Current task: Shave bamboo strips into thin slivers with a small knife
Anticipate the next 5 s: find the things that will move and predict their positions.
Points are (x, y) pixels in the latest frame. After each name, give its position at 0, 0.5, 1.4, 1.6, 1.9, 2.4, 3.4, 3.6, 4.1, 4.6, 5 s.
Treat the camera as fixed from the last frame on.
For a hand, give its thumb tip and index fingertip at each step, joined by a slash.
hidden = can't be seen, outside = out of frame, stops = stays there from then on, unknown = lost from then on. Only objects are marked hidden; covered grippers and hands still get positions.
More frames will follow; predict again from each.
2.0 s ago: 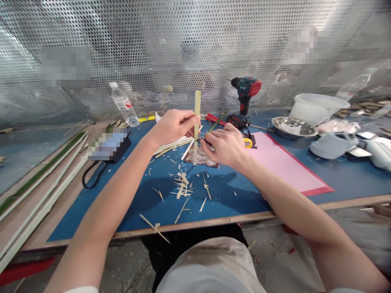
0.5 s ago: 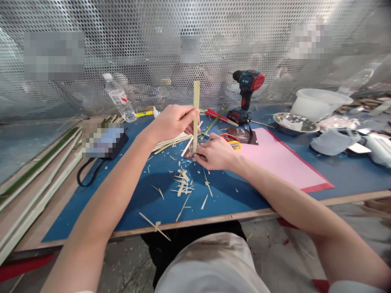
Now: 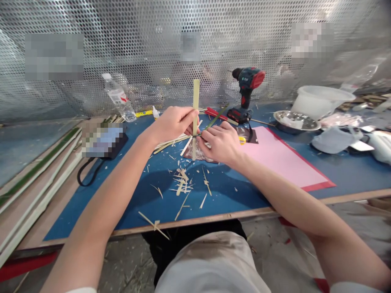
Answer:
small yellow utility knife: (211, 137) (207, 149) (211, 138) (210, 137) (209, 137) (207, 143) (208, 145) (208, 147) (207, 150) (208, 155) (207, 142)
left hand: (200, 113)/(198, 126) (198, 113)/(196, 125) (199, 131)/(196, 137) (198, 130)/(196, 137) (197, 130)/(195, 137) (198, 131)/(195, 138) (198, 130)/(196, 137) stops
right hand: (200, 138)/(205, 141) (194, 153)/(200, 155) (199, 144)/(203, 144) (199, 143)/(204, 144) (198, 143)/(204, 144) (199, 144)/(204, 148) (200, 146)/(206, 149) (199, 148)/(204, 151) (198, 152)/(203, 154) (198, 160)/(203, 160) (201, 146)/(203, 146)

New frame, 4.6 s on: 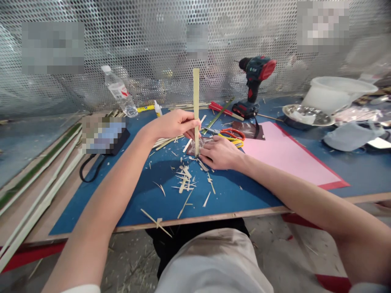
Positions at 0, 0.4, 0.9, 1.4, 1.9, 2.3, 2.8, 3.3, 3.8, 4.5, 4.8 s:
small yellow utility knife: (211, 151) (211, 138) (215, 138) (214, 138) (214, 141) stops
right hand: (201, 156)/(206, 156) (204, 142)/(207, 142) (205, 139)/(210, 141) (206, 140)/(210, 143) (205, 141)/(210, 144) (205, 144)/(209, 146) (206, 145)/(210, 147) (205, 141)/(209, 144) (205, 140)/(209, 143) (205, 141)/(209, 145) (204, 144)/(208, 147)

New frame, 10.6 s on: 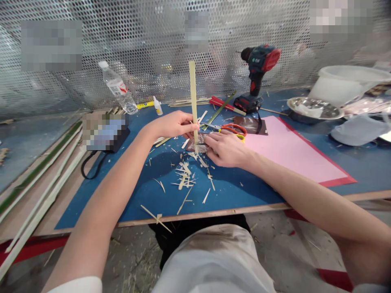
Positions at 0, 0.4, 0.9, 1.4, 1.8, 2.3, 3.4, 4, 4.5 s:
wide pale bamboo strip: (194, 105) (185, 102) (177, 107) (183, 103) (185, 102) (187, 103) (181, 105) stops
small yellow utility knife: (213, 146) (211, 149) (208, 153) stops
left hand: (201, 127)/(198, 133) (196, 128)/(194, 134) (189, 139)/(191, 143) (189, 141)/(190, 145) stops
right hand: (208, 151)/(207, 148) (204, 153)/(197, 151) (202, 154)/(203, 152) (200, 154)/(207, 152) (199, 154)/(205, 152) (199, 156)/(202, 151) (201, 153)/(209, 152) (202, 156)/(206, 153) (201, 153)/(207, 151)

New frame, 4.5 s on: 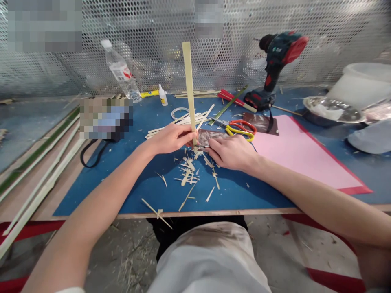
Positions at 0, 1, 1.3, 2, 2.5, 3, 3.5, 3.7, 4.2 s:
wide pale bamboo strip: (191, 94) (193, 95) (189, 97) (192, 95) (191, 96) (187, 99) (192, 95) (194, 93) (178, 91)
left hand: (197, 136)/(197, 141) (198, 137)/(198, 141) (197, 135)/(197, 140) (197, 136)/(198, 140) (197, 135)/(197, 140) (197, 132)/(196, 138) (196, 135)/(197, 140) (196, 135)/(197, 140) (195, 125)/(196, 131)
right hand: (208, 149)/(214, 147) (206, 152)/(212, 150) (208, 154)/(214, 152) (208, 151)/(214, 150) (206, 152)/(213, 151) (208, 154)/(214, 152) (208, 149)/(215, 148) (208, 148)/(214, 148) (204, 154)/(202, 145)

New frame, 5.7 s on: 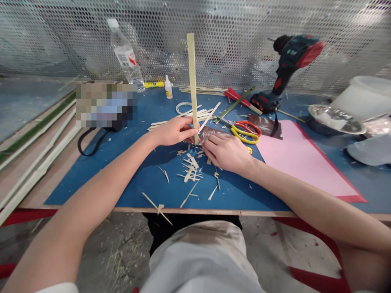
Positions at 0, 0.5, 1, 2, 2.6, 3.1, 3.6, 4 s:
small yellow utility knife: (216, 146) (216, 146) (218, 154) (218, 146) (218, 147) (219, 147) (219, 143) (219, 144)
right hand: (206, 148)/(208, 148) (206, 147)/(208, 147) (210, 158)/(207, 149) (210, 148)/(213, 147) (209, 149)/(211, 147) (209, 150)/(212, 149) (211, 145)/(211, 142) (210, 146)/(211, 144)

